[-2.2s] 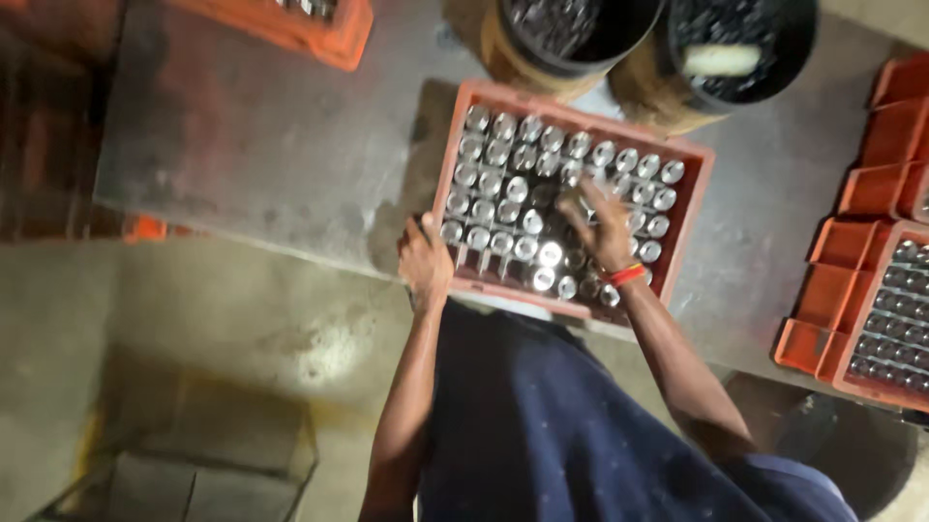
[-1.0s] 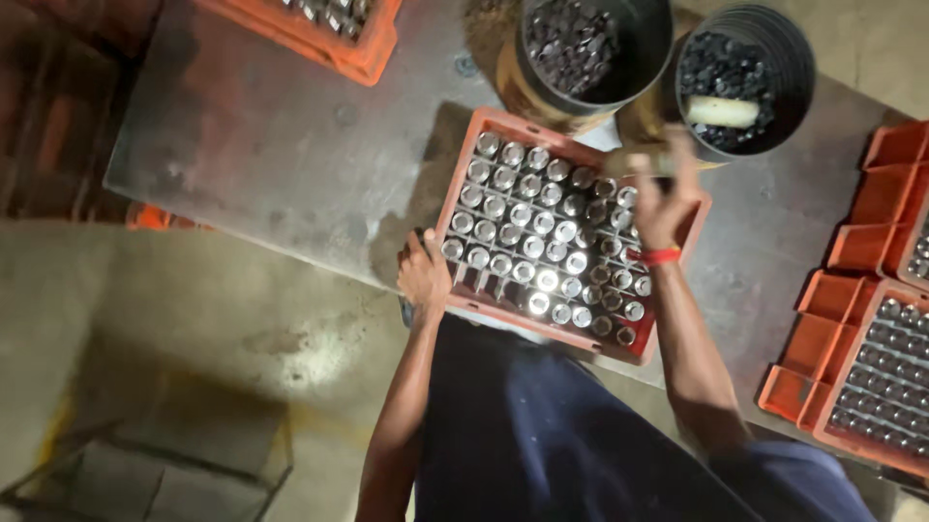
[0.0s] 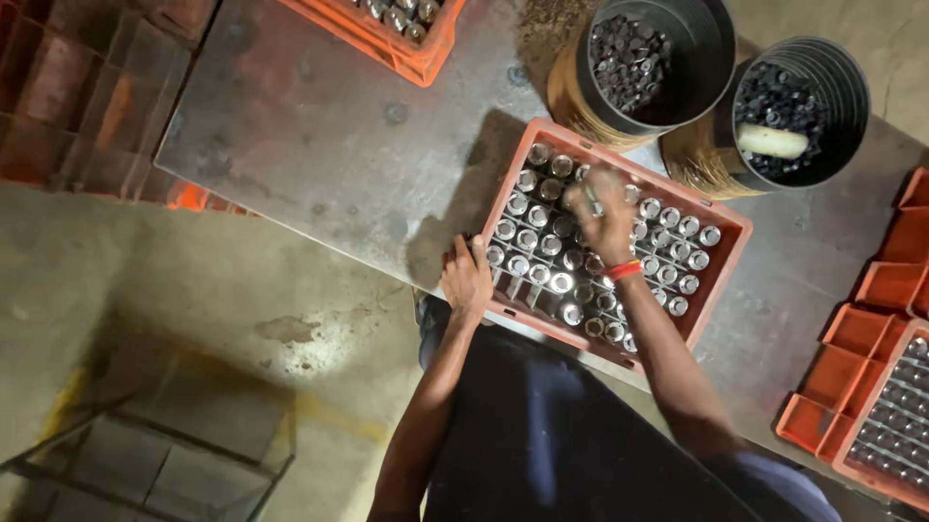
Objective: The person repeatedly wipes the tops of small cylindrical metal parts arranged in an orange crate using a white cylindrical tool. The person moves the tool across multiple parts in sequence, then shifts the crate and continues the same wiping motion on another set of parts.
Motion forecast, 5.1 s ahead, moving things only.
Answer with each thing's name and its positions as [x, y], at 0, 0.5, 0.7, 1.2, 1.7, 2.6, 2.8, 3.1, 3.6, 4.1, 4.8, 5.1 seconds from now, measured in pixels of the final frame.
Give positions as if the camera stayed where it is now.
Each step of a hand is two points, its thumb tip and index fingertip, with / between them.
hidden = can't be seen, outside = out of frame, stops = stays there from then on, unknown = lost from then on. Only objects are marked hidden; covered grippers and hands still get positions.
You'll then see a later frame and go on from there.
white cylindrical tool: [588, 196] [635, 194] [643, 188] [598, 190] [602, 236] [577, 274] [581, 284] [581, 239] [544, 237] [567, 232] [575, 182] [589, 154]
right hand: [578, 190]/[588, 174] [633, 193]/[660, 172] [630, 191]/[661, 168] [586, 189]/[607, 160] [596, 241]/[616, 213] [567, 283]/[584, 268] [569, 295]/[581, 272] [562, 242]/[567, 236] [533, 235]/[543, 211] [563, 241]/[581, 224] [577, 175]/[589, 152] [586, 151]/[608, 117]

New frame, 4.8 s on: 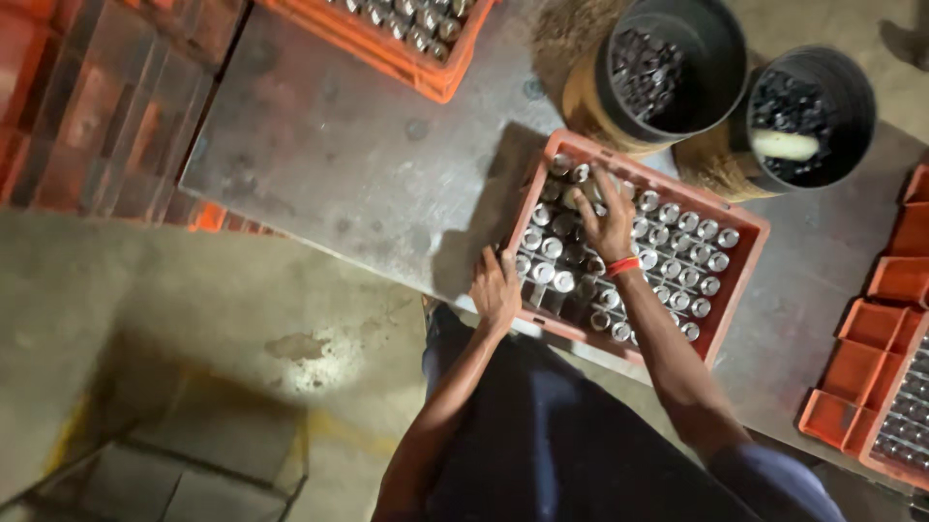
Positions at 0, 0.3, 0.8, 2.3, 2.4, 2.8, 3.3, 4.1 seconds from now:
white cylindrical tool: [592, 193] [604, 166] [622, 149] [561, 226] [567, 226] [570, 236] [554, 256] [604, 314]
left hand: [509, 252]/[492, 248] [510, 253]/[495, 251] [511, 252]/[495, 249] [508, 246]/[492, 242] [504, 246]/[492, 243] [496, 243]/[487, 243] [487, 244]/[487, 242] [482, 247]/[480, 244]
right hand: [594, 186]/[605, 164] [601, 163]/[622, 130] [618, 143]/[655, 116] [555, 227]/[567, 215] [555, 231]/[573, 209] [564, 238]/[586, 209] [539, 259]/[553, 244] [597, 315]/[626, 295]

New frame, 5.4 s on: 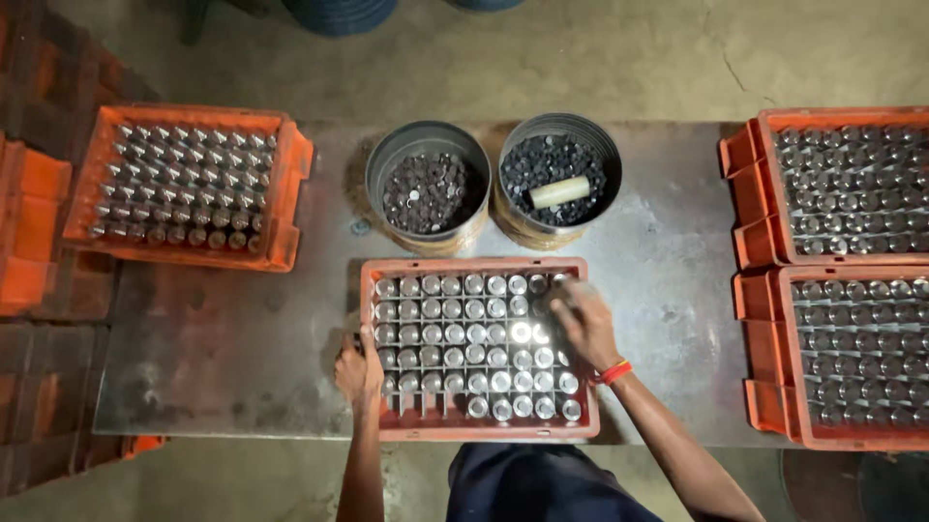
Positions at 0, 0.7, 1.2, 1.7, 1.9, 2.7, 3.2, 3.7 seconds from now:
faded orange crate of metal cylinders: [476, 348] [486, 358] [485, 351] [542, 397] [587, 411] [892, 372] outside outside
white cylindrical tool: [559, 300] [431, 206] [436, 193] stops
right hand: [555, 302]/[567, 276] [446, 231]/[434, 206] [552, 350]/[563, 344] [610, 396]/[614, 392] [689, 394]/[695, 388] outside outside [901, 428]/outside

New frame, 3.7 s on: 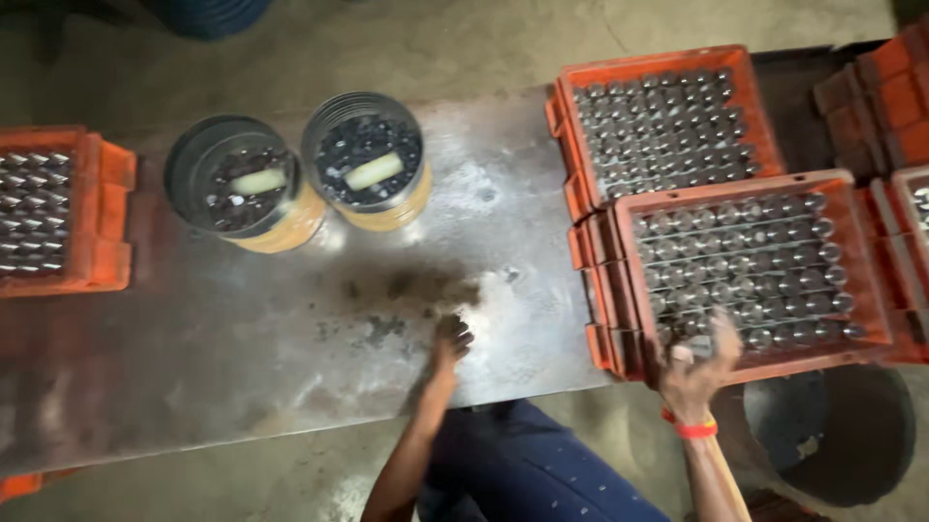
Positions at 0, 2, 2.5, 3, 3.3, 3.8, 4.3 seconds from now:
orange crate full of metal cylinders: [36, 212] [36, 212] [36, 212] [36, 212] [36, 212] [36, 212] [85, 198]
bright orange crate of metal cylinders: [663, 130] [729, 125] [788, 116] [788, 116] hidden hidden hidden
right hand: [681, 342]/[723, 317] [608, 148]/[619, 102] [546, 208]/[553, 209] [484, 261]/[486, 241] [401, 366]/[385, 344] [173, 283]/[181, 284] [58, 197]/[92, 194]

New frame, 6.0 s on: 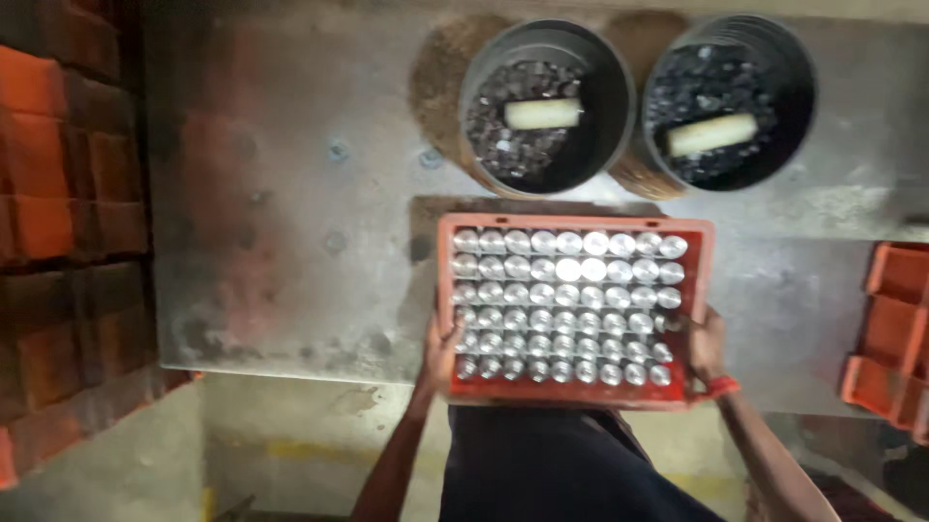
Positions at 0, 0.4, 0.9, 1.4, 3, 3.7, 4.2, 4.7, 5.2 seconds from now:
handful of small black caps: hidden hidden hidden [695, 90] [499, 329] [454, 358] [436, 364] [444, 357] [446, 346]
left hand: [462, 316]/[450, 294] [443, 310]/[411, 288] [391, 347]/[383, 338] [412, 347]/[407, 340] [488, 315]/[497, 295] [437, 334]/[449, 329] [423, 347]/[433, 341] [431, 338]/[444, 323] [429, 327]/[449, 323]
right hand: [675, 318]/[671, 303] [689, 286]/[716, 269] [699, 44]/[731, 19] [638, 99]/[664, 66] [576, 226]/[574, 232] [483, 327]/[479, 318] [476, 344]/[477, 336] [475, 321]/[469, 312] [481, 297]/[476, 291]

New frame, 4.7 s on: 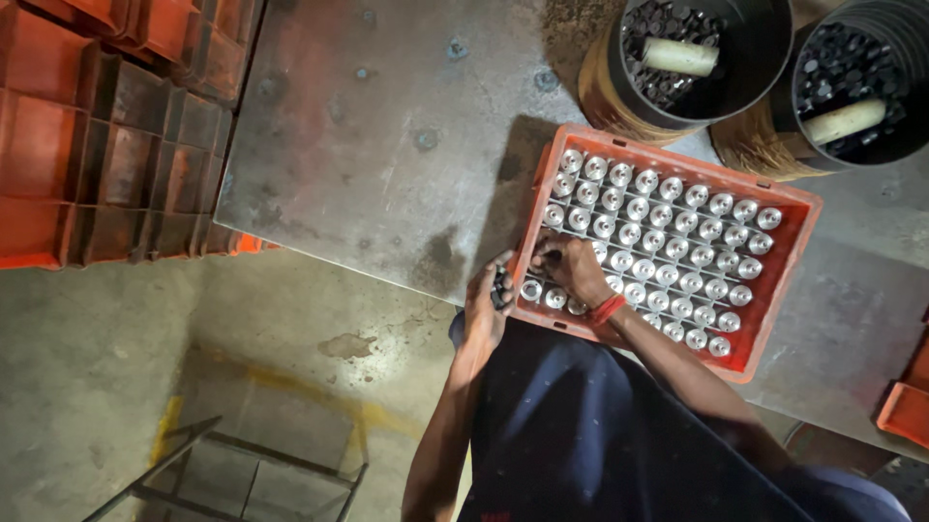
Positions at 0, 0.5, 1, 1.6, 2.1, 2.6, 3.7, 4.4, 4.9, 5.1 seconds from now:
handful of small black caps: [501, 287] [501, 280] [536, 275] [532, 249] [518, 255] [514, 250] [521, 306] [520, 299] [543, 291] [543, 286]
left hand: [494, 264]/[508, 255] [491, 256]/[510, 258] [534, 248]/[539, 246] [536, 236]/[535, 221] [505, 226]/[519, 231] [505, 227]/[518, 229] [512, 281]/[527, 275] [515, 274]/[527, 278] [538, 263]/[547, 273] [533, 265]/[547, 272]
right hand: [537, 262]/[534, 252] [550, 240]/[547, 232] [548, 251]/[542, 243] [551, 227]/[546, 229] [557, 176]/[555, 169] [578, 181]/[578, 172] [550, 302]/[550, 294] [558, 274]/[559, 264] [554, 294]/[551, 285] [588, 258]/[598, 246]

